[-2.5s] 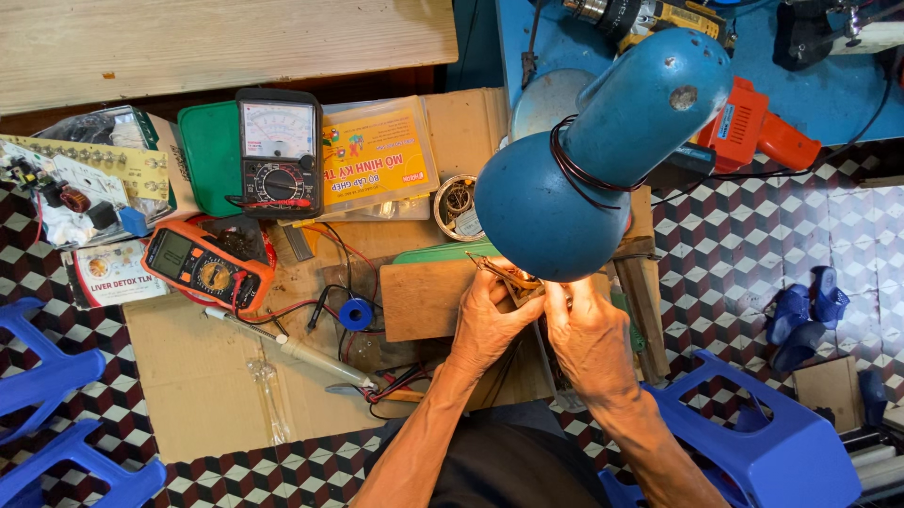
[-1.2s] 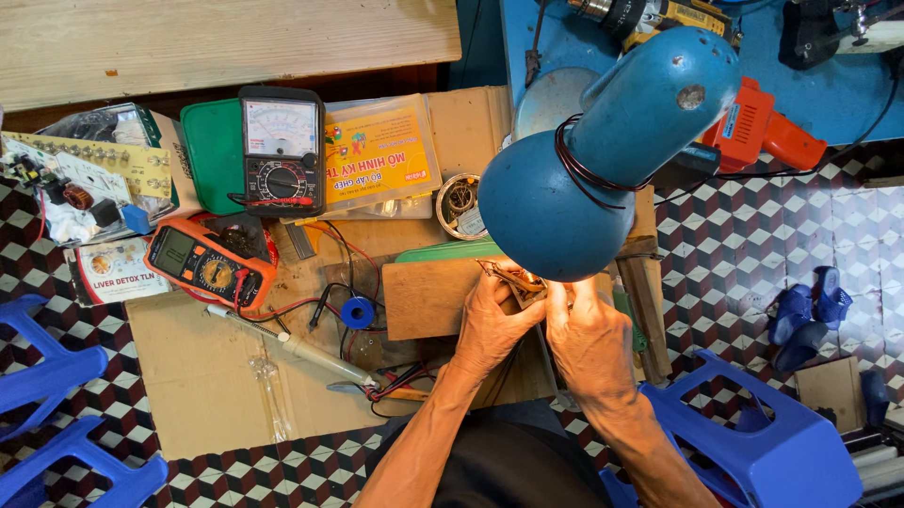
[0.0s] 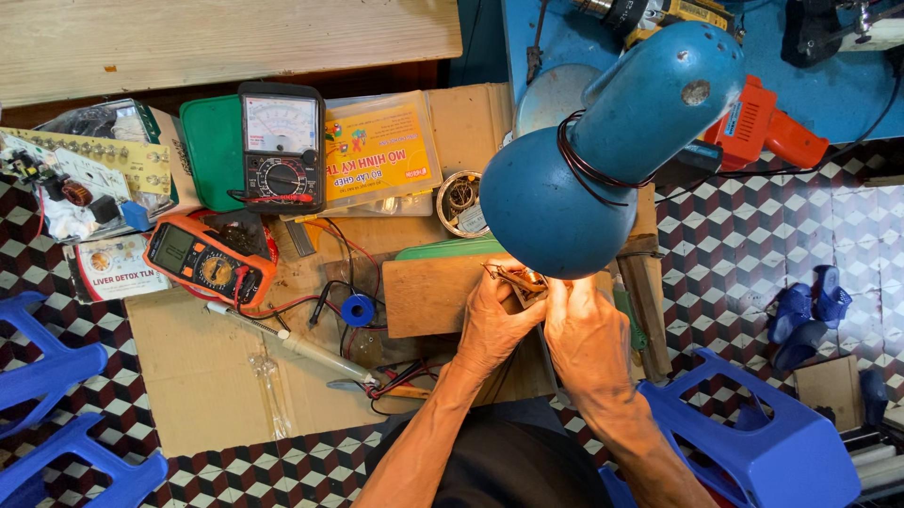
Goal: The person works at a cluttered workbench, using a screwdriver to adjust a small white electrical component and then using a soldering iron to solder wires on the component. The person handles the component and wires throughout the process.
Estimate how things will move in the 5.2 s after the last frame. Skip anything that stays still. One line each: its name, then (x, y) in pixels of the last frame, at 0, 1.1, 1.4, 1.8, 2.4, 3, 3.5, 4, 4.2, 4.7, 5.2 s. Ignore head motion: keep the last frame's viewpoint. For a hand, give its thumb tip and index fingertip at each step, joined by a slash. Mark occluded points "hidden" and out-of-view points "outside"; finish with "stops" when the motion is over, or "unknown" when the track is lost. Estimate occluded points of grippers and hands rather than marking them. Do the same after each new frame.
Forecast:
small metal screwdriver: hidden hidden hidden hidden (605, 287) (571, 276) (567, 311) (591, 292) (582, 290) (562, 283) (543, 277)
left hand: (553, 300)/(528, 269) (554, 300)/(528, 266) (550, 299)/(525, 268) (550, 298)/(526, 268) (554, 299)/(525, 263) (532, 306)/(516, 263) (493, 262)/(515, 250) (486, 247)/(518, 249) (492, 248)/(522, 253) stops
right hand: (556, 291)/(560, 275) (555, 288)/(564, 269) (554, 287)/(563, 271) (545, 290)/(555, 274) (616, 287)/(605, 283) (584, 281)/(571, 280) (542, 303)/(545, 290) (576, 297)/(571, 269) (576, 281)/(560, 269) (570, 278)/(556, 267) (561, 283)/(545, 289)

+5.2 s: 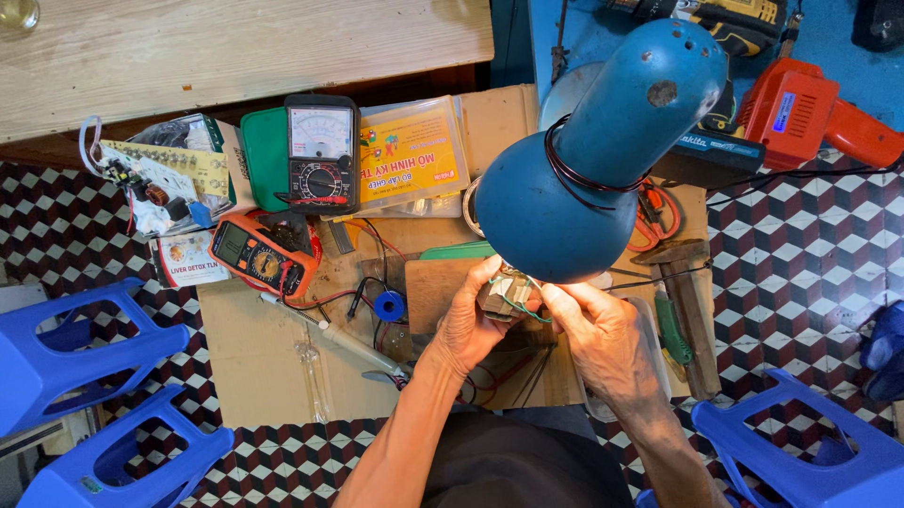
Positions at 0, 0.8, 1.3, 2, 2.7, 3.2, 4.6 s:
small metal screwdriver: (535, 285) (527, 287) (532, 288) (530, 289) hidden hidden (567, 305)
left hand: (492, 258)/(518, 262) (496, 260)/(511, 266) (498, 266)/(518, 264) (501, 270)/(514, 262) (497, 261)/(523, 263) (498, 261)/(521, 263) (533, 291)/(485, 235)
right hand: (551, 292)/(539, 297) (542, 296)/(526, 279) (547, 294)/(532, 291) (545, 296)/(531, 287) (550, 285)/(539, 314) (556, 282)/(546, 318) (572, 287)/(556, 298)

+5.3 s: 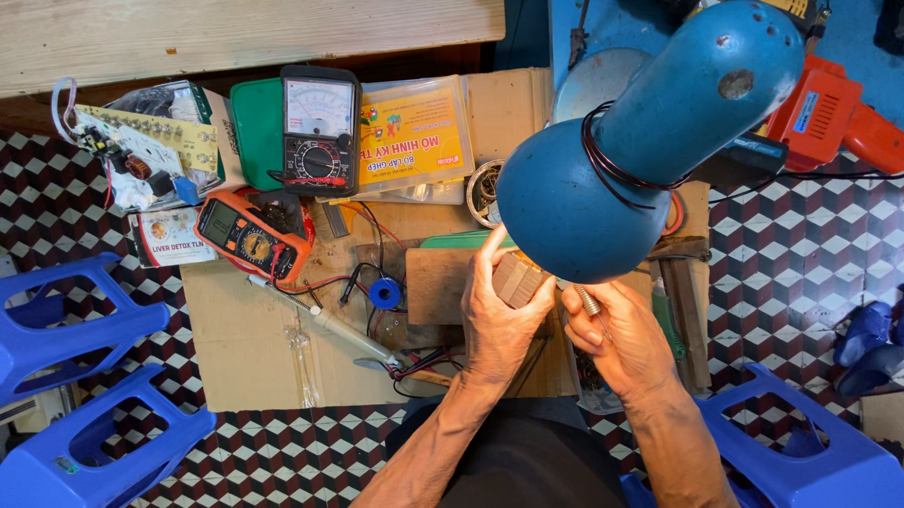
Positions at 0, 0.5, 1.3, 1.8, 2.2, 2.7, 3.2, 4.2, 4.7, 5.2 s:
small transformer component with white top and green wires: (518, 278) (512, 275) (533, 279) (521, 282) (505, 288) (509, 280) (518, 278) (527, 281) (536, 285) (538, 284)
small metal screwdriver: (585, 298) (588, 298) (645, 278) (596, 295) (559, 321) (541, 335) (540, 332) (609, 310) (561, 288) (561, 283)
left hand: (555, 280)/(506, 221) (546, 280)/(503, 229) (504, 254)/(537, 244) (492, 265)/(525, 252) (474, 270)/(507, 259) (508, 288)/(511, 251) (508, 284)/(522, 250) (519, 281)/(528, 249) (536, 283)/(538, 250) (544, 280)/(540, 249)
right hand: (591, 273)/(573, 285) (593, 276)/(578, 284) (630, 282)/(630, 255) (599, 309)/(605, 279) (554, 334)/(571, 302) (533, 342)/(556, 310) (534, 339)/(551, 313) (612, 329)/(607, 300) (575, 296)/(560, 275) (569, 286)/(561, 272)

